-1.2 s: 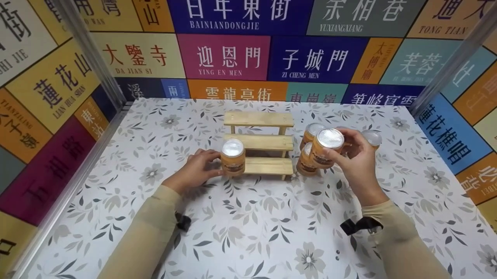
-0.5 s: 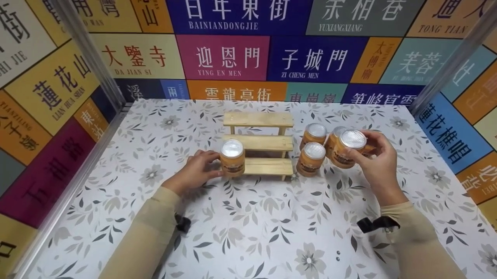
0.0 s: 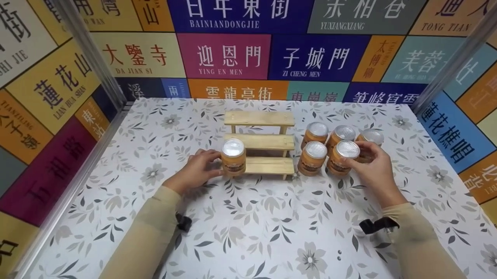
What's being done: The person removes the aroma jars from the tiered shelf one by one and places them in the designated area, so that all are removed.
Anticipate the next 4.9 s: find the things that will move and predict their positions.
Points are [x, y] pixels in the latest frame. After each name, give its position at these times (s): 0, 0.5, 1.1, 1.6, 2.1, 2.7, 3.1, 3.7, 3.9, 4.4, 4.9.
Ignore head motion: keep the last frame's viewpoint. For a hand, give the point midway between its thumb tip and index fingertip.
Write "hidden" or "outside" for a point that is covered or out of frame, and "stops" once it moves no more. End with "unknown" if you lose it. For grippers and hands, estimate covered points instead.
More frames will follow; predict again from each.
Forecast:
orange aroma jar with silver lid: [234, 157] [234, 157] [234, 157] [234, 157] [234, 157] [234, 157] [234, 157] [243, 156] [254, 156] [288, 157] [319, 154]
right hand: [352, 147] [349, 149] [344, 144] [305, 149] [274, 155] [247, 149] [239, 147] [248, 148] [259, 147] [295, 147] [330, 143]

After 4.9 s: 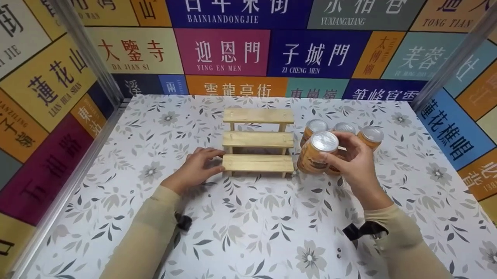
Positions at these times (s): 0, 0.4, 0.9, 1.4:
orange aroma jar with silver lid: [319, 152] [347, 152] [370, 149] [377, 152]
right hand: [330, 141] [358, 139] [381, 137] [387, 141]

